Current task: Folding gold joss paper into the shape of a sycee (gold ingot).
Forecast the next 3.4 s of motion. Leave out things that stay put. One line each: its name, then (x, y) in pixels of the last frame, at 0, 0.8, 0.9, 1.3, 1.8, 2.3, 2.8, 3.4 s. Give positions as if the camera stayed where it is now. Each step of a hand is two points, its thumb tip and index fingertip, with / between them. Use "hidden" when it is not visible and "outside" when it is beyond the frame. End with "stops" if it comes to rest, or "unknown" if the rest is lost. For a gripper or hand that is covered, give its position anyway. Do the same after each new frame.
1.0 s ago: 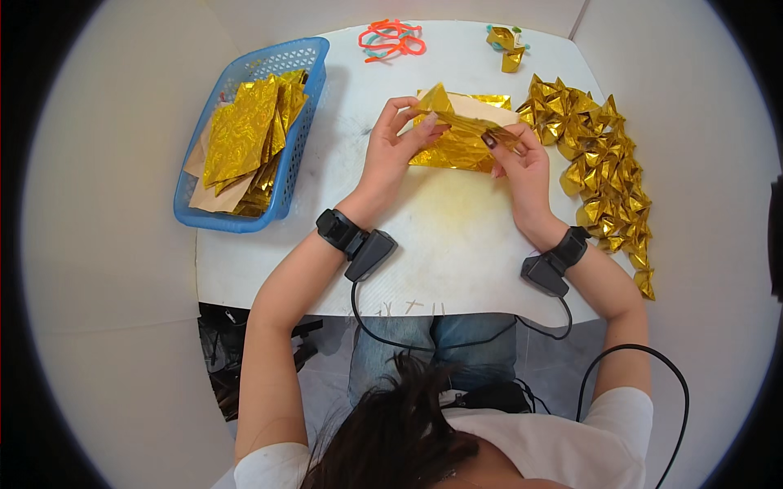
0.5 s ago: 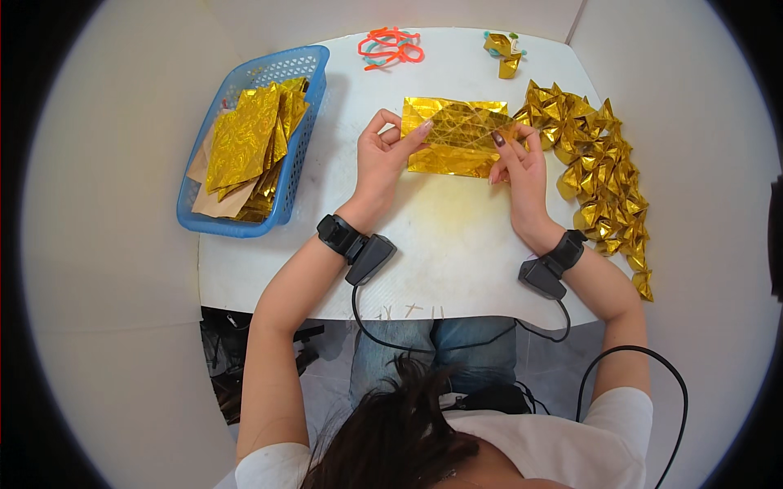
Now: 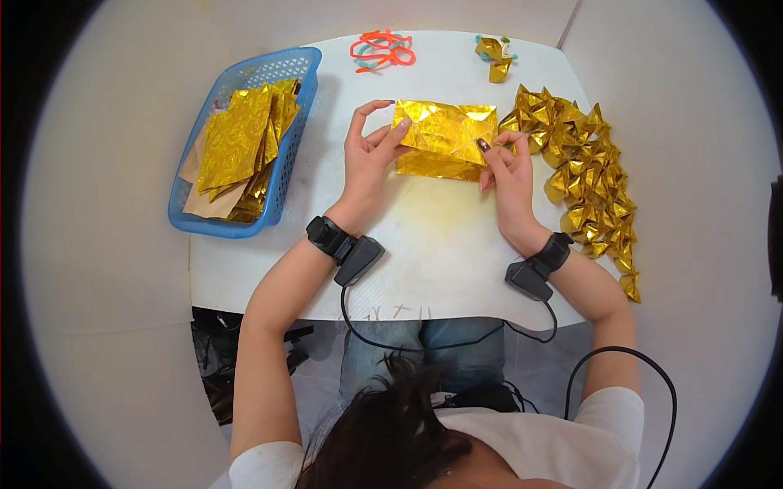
gold joss paper sheet: (445, 130) (448, 130) (448, 130) (450, 131) (453, 131) (449, 144) (453, 150) (450, 143)
left hand: (408, 126)/(395, 108) (427, 144)/(420, 111) (427, 144)/(423, 114) (424, 138)/(429, 128) (426, 142)/(428, 126) (422, 147)/(434, 137) (418, 143)/(438, 140) (435, 148)/(435, 129)
right hand: (485, 146)/(496, 142) (493, 145)/(493, 136) (494, 146)/(494, 135) (490, 146)/(492, 136) (489, 145)/(496, 128) (481, 158)/(477, 147) (505, 149)/(490, 140) (481, 149)/(484, 132)

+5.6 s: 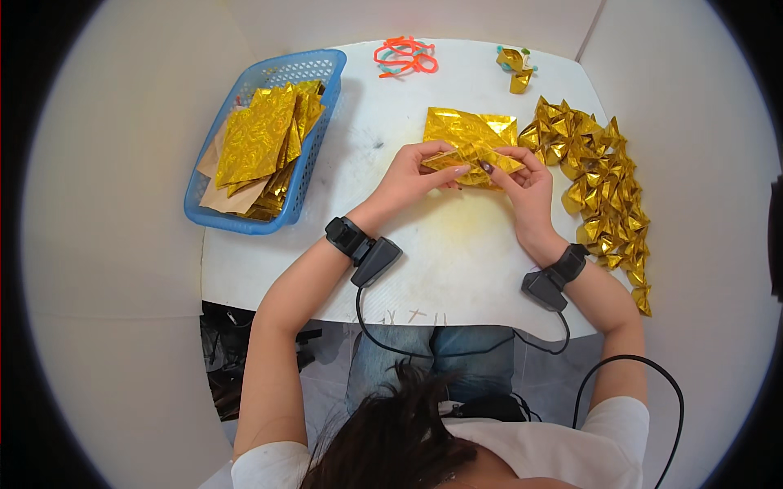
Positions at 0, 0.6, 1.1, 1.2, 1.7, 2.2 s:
gold joss paper sheet: (472, 160) (471, 160) (477, 159) (477, 156) (469, 144) (468, 145)
left hand: (463, 174)/(464, 165) (446, 166)/(455, 155) (458, 171)/(464, 148) (460, 169)/(464, 146) (452, 155)/(449, 127) (454, 157)/(449, 126)
right hand: (490, 168)/(496, 151) (492, 173)/(489, 164) (496, 171)/(493, 161) (497, 171)/(494, 159) (509, 163)/(492, 151) (496, 163)/(496, 144)

